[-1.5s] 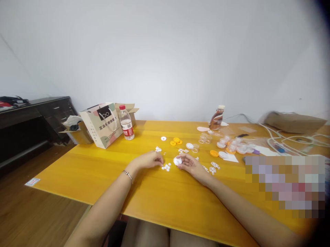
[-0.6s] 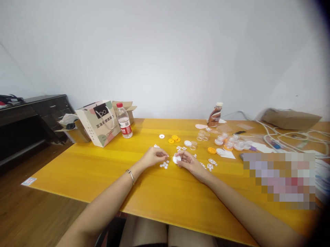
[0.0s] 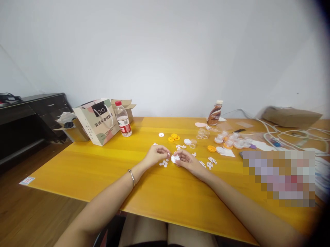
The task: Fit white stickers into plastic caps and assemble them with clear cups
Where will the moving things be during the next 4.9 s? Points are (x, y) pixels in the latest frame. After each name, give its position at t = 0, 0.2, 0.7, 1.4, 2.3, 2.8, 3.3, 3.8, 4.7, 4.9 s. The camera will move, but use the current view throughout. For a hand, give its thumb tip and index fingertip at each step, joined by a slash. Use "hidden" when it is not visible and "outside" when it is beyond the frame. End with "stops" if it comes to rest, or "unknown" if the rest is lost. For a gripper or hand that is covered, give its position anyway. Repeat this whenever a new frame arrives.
white plastic cap: (175, 158) (175, 158) (174, 158) (174, 158) (172, 159) (172, 160) (179, 150) (206, 134) (180, 150) (181, 151)
orange plastic cap: (211, 148) (211, 148) (211, 148) (211, 148) (211, 148) (211, 148) (211, 148) (199, 147) (174, 145) (176, 148)
left hand: (170, 155)/(169, 153) (169, 156)/(169, 154) (172, 154)/(171, 153) (173, 153)/(174, 153) (172, 156)/(170, 156) (174, 157)/(167, 154) (174, 149)/(173, 149) (207, 151)/(213, 147) (173, 143)/(176, 140) (176, 147)/(177, 144)
right hand: (175, 161)/(175, 156) (175, 161)/(174, 156) (174, 160)/(175, 155) (174, 160)/(175, 155) (173, 163)/(173, 155) (172, 163)/(172, 157) (182, 153)/(182, 146) (205, 137)/(208, 131) (178, 154)/(181, 147) (179, 155)/(182, 148)

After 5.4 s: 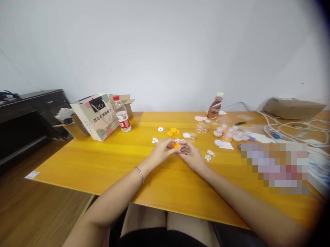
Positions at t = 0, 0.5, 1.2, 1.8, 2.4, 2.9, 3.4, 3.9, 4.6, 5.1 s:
white plastic cap: (178, 148) (176, 151) (176, 150) (177, 154) (177, 150) (175, 161) (178, 167) (177, 166) (176, 147) (177, 159)
orange plastic cap: (176, 146) (175, 150) (176, 148) (176, 152) (176, 148) (175, 159) (178, 164) (177, 164) (175, 146) (177, 157)
left hand: (180, 150)/(178, 144) (178, 155)/(178, 149) (176, 151)/(182, 145) (172, 146)/(175, 145) (176, 153)/(179, 145) (176, 165)/(179, 159) (177, 170)/(184, 165) (176, 169)/(182, 164) (176, 151)/(175, 141) (178, 162)/(182, 156)
right hand: (175, 151)/(179, 144) (174, 154)/(178, 149) (176, 153)/(176, 145) (178, 158)/(178, 149) (177, 154)/(181, 146) (179, 163)/(180, 158) (192, 142)/(195, 143) (189, 145)/(191, 145) (179, 148)/(176, 148) (184, 144)/(183, 149)

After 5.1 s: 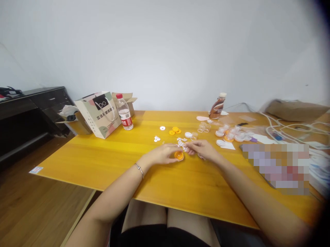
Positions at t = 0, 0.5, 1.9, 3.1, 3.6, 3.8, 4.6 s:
white plastic cap: (179, 158) (181, 167) stops
orange plastic cap: (179, 156) (181, 164) stops
white perforated insert: (176, 147) (178, 146) (176, 143) (179, 147) (180, 147) (179, 148) (190, 138)
left hand: (180, 160)/(184, 155) (179, 153)/(182, 146) (176, 145)/(179, 141) (177, 147)/(183, 145) (178, 147)/(183, 145) (179, 148)/(182, 146) (179, 147)/(184, 139)
right hand: (186, 143)/(185, 148) (191, 149)/(188, 147) (183, 146)/(183, 144) (182, 148)/(179, 148) (181, 149)/(180, 150) (181, 150)/(179, 151) (189, 139)/(189, 136)

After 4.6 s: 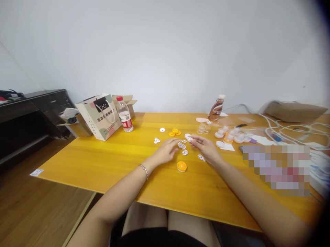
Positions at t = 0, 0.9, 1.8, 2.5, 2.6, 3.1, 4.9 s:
white perforated insert: (190, 139) (184, 144) (181, 147) (180, 148) (180, 148) (180, 148) (181, 160)
white perforated insert: (180, 145) (176, 149) (175, 151) (178, 147) (178, 147) (179, 148) (180, 159)
left hand: (179, 149)/(184, 141) (175, 153)/(175, 151) (176, 151)/(173, 151) (179, 148)/(181, 144) (179, 149)/(180, 145) (180, 148)/(181, 146) (182, 161)/(182, 161)
right hand: (189, 141)/(189, 137) (184, 147)/(184, 143) (183, 149)/(183, 145) (181, 151)/(180, 147) (181, 151)/(180, 148) (180, 151)/(180, 148) (181, 169)/(179, 161)

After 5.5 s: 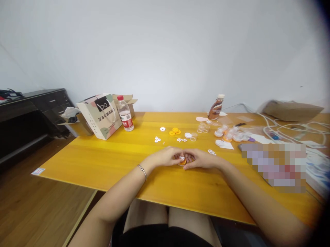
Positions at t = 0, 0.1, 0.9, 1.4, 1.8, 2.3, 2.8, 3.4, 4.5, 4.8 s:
white plastic cap: (183, 164) (182, 163) (185, 163) (185, 163) (185, 161) (185, 145) stops
orange plastic cap: (183, 163) (182, 161) (185, 161) (185, 161) (185, 159) (183, 145) stops
clear plastic cup: (193, 138) (192, 141) (184, 141) (183, 150) (184, 154) (178, 143) stops
left hand: (183, 160)/(184, 161) (183, 160)/(183, 160) (184, 150)/(185, 138) (187, 158)/(186, 149) (185, 159)/(189, 153) (178, 143)/(175, 143) (178, 141)/(174, 141) (178, 140)/(176, 136) (177, 141)/(177, 136) (177, 143)/(178, 134)
right hand: (184, 166)/(182, 159) (188, 147)/(188, 146) (184, 147)/(185, 136) (189, 168)/(185, 156) (183, 163)/(179, 156) (182, 149)/(182, 145) (181, 149)/(181, 142) (181, 148)/(181, 142) (181, 146)/(181, 145) (181, 146)/(181, 145)

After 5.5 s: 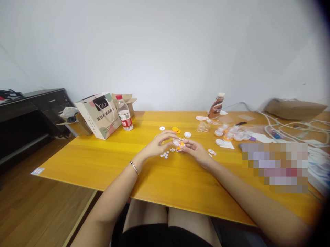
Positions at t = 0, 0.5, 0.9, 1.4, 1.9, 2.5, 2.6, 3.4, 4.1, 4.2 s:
orange plastic cap: (181, 145) (182, 144) (182, 147) (184, 147) (178, 142) (198, 138) (216, 133) hidden hidden hidden
clear plastic cup: (176, 143) (177, 143) (177, 145) (178, 146) (173, 141) (193, 136) (212, 131) (219, 132) stops
white plastic cap: (220, 142) (220, 142) (220, 142) (220, 142) (220, 142) (220, 142) (220, 142) (220, 142) (192, 145) (192, 145)
small white round sticker: hidden hidden hidden (155, 140) (155, 140) (155, 140) hidden hidden (182, 158) (181, 159)
left hand: (177, 144)/(179, 138) (176, 142)/(176, 137) (176, 142)/(176, 141) (178, 143)/(177, 143) (174, 140)/(173, 140) (176, 149)/(180, 138) (163, 142)/(167, 134) (156, 141)/(160, 140) (183, 158)/(186, 156) (183, 155)/(184, 153)
right hand: (181, 147)/(180, 145) (181, 147)/(181, 145) (181, 148)/(181, 146) (181, 150)/(182, 147) (196, 141)/(199, 138) (192, 139)/(192, 137) (208, 133)/(211, 131) (214, 129)/(217, 123) (191, 148)/(189, 144) (191, 147)/(189, 145)

